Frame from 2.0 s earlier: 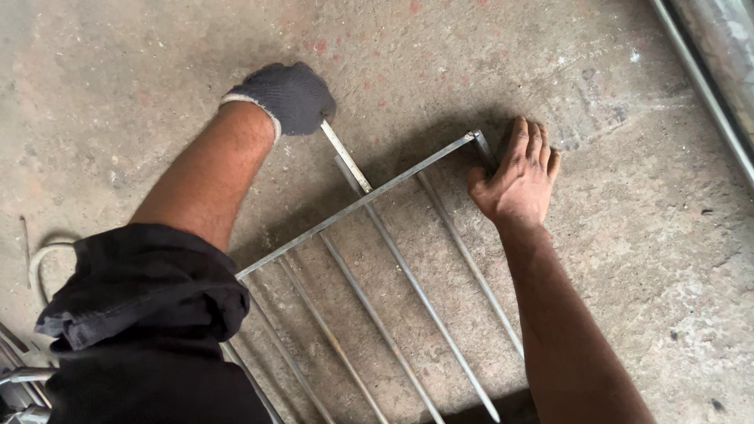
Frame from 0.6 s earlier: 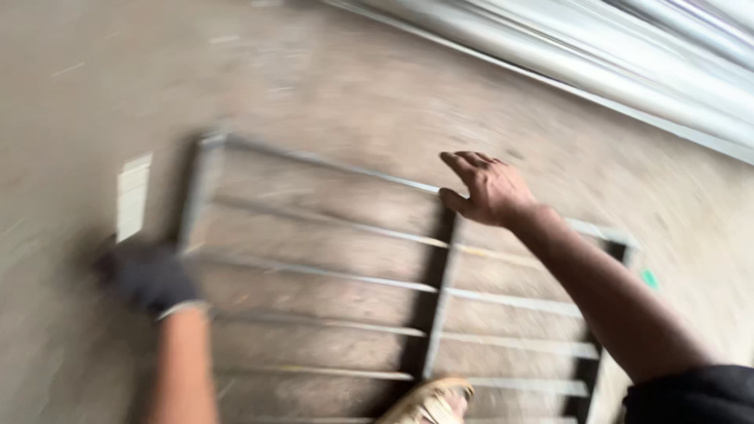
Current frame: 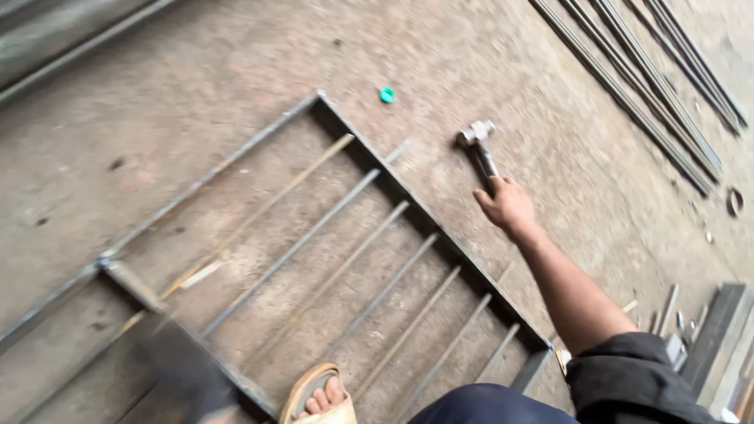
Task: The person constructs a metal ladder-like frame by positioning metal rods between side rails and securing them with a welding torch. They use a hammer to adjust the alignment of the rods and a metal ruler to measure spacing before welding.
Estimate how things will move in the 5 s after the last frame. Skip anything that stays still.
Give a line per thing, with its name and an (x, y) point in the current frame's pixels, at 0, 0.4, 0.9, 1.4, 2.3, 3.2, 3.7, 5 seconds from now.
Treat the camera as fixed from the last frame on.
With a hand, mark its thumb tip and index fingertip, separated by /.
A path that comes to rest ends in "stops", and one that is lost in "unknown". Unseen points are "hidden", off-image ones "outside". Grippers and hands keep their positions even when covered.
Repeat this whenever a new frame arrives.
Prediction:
small tape measure: (192, 280) (342, 221) (346, 222) (344, 222) (343, 213) outside outside outside
metal-handled hammer: (483, 155) (480, 158) (461, 155) (436, 150) (442, 176) stops
left hand: (250, 271)/(235, 267) (332, 229)/(326, 221) (336, 233)/(327, 225) (334, 233)/(325, 224) (333, 230)/(319, 217) outside outside outside
right hand: (478, 194)/(494, 179) (477, 185)/(497, 166) (458, 171)/(462, 156) (439, 173)/(439, 155) (407, 188)/(408, 170) outside outside outside

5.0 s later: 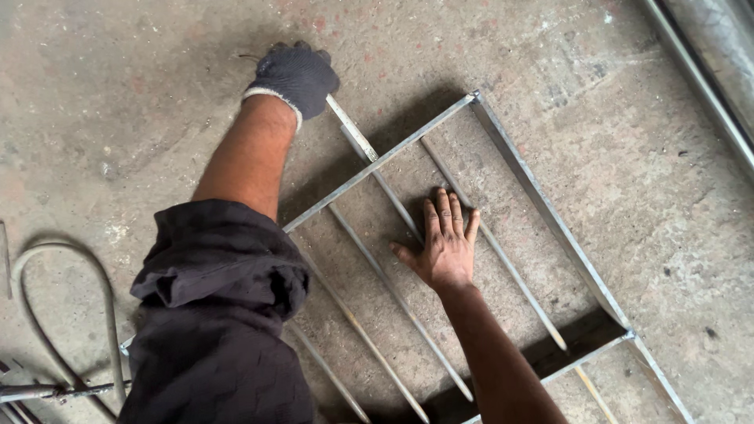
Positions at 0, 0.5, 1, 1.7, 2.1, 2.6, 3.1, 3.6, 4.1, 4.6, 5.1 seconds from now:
small tape measure: (338, 112) (517, 252) outside outside outside outside outside outside outside outside hidden
grey metal rod: (404, 216) (404, 216) (404, 216) (404, 216) (404, 216) (404, 216) (404, 216) (404, 216) (404, 216) (391, 256) (374, 280)
left hand: (313, 90)/(323, 90) (479, 228)/(479, 223) outside outside outside outside outside outside/(563, 410) (517, 401)/(525, 383) outside/(569, 422) outside/(539, 407)
right hand: (392, 250)/(430, 200) (484, 252)/(494, 228) outside outside outside outside outside outside outside outside outside

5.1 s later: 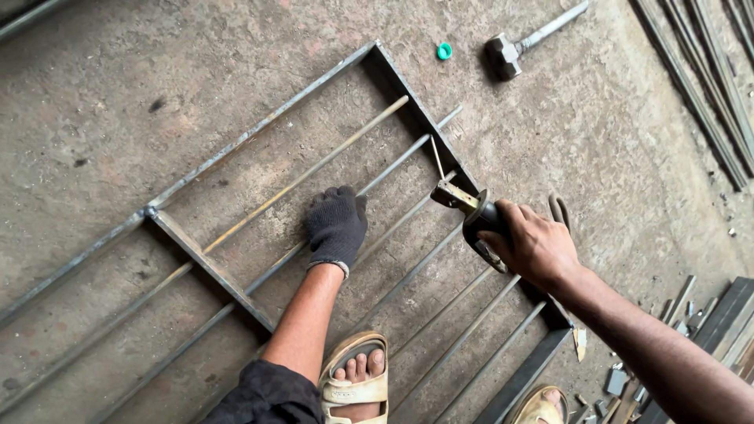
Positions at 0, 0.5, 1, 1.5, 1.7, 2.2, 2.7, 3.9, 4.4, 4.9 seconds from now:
small tape measure: hidden hidden hidden hidden hidden hidden hidden (553, 249) (530, 208) (429, 204)
black welding electrode holder: (483, 220) (484, 215) (477, 216) (477, 213) (473, 211) (469, 209) (467, 210) (610, 220) stops
grey metal rod: (277, 265) (278, 266) (278, 266) (279, 263) (279, 265) (277, 268) (274, 270) (355, 201) (332, 226) (332, 226)
left hand: (363, 198)/(347, 197) (361, 198)/(347, 199) (361, 200)/(346, 200) (362, 200)/(345, 202) (362, 199)/(346, 202) (359, 207)/(338, 208) (357, 207)/(337, 208) (348, 215)/(330, 219) (378, 196)/(369, 175) (423, 208)/(426, 180)
right hand: (482, 238)/(500, 203) (481, 230)/(500, 198) (476, 232)/(491, 199) (474, 226)/(489, 199) (473, 225)/(488, 204) (466, 222)/(484, 202) (464, 222)/(483, 202) (535, 254)/(552, 239) (519, 203)/(513, 205) (430, 161)/(419, 187)

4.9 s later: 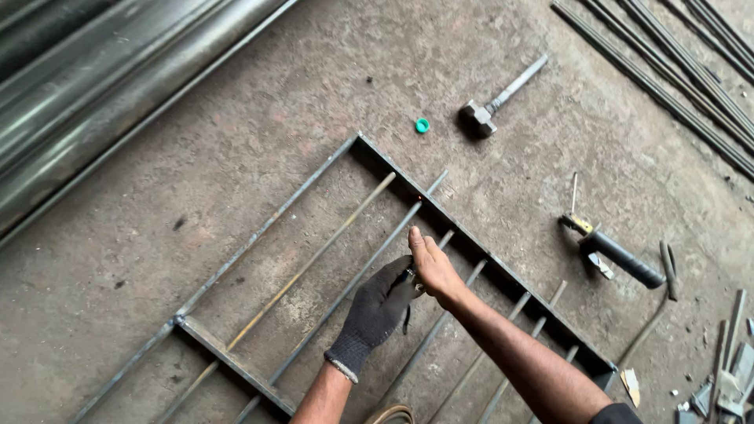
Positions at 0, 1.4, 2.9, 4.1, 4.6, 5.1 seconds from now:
small tape measure: (415, 278) (468, 274) (478, 268) stops
left hand: (408, 284)/(408, 256) (347, 208)/(344, 218) (348, 226)/(339, 230) stops
right hand: (412, 233)/(411, 256) (470, 287)/(467, 267) (483, 280)/(483, 268) stops

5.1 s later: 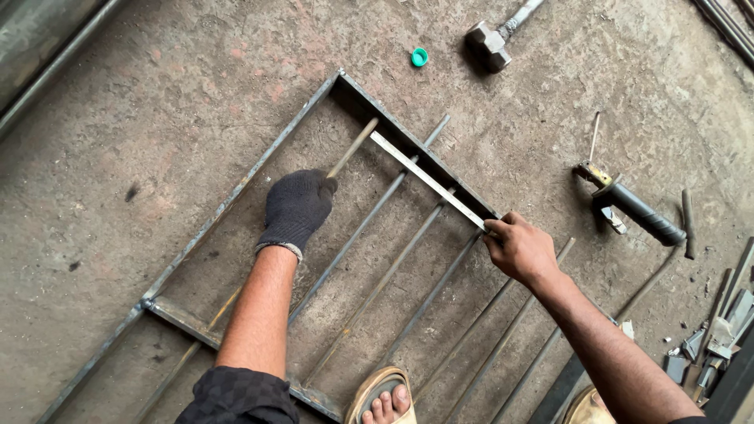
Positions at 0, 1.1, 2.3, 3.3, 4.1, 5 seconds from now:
small tape measure: (483, 226) (483, 226) (481, 227) (481, 227) (444, 199) (446, 199)
right hand: (485, 239)/(488, 225) (485, 239)/(486, 227) (484, 240)/(484, 227) (483, 240)/(486, 227) (447, 210)/(450, 200) (450, 212)/(452, 200)

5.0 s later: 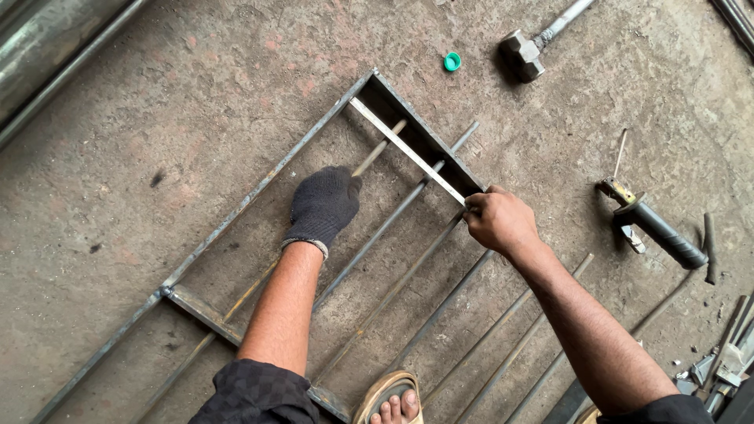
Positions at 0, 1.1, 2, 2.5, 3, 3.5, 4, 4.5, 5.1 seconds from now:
small tape measure: (465, 204) (503, 240) (500, 238) (535, 227) (530, 143) stops
black welding electrode holder: (649, 223) (649, 223) (649, 223) (649, 223) (649, 223) (605, 205) (503, 206) (467, 220) (438, 215)
rusty yellowish metal rod: (253, 286) (255, 287) (255, 287) (260, 284) (273, 284) (282, 278) stops
left hand: (359, 178)/(345, 182) (358, 178)/(344, 183) (359, 178)/(345, 184) (362, 178)/(350, 181) (364, 183)/(354, 190) (364, 184)/(361, 184) stops
right hand: (468, 217)/(470, 205) (506, 252)/(507, 240) (501, 251)/(504, 240) (533, 236)/(542, 214) (608, 179)/(661, 148) (609, 201)/(638, 186) (544, 203)/(543, 183) (505, 216)/(505, 200) (476, 210)/(482, 182)

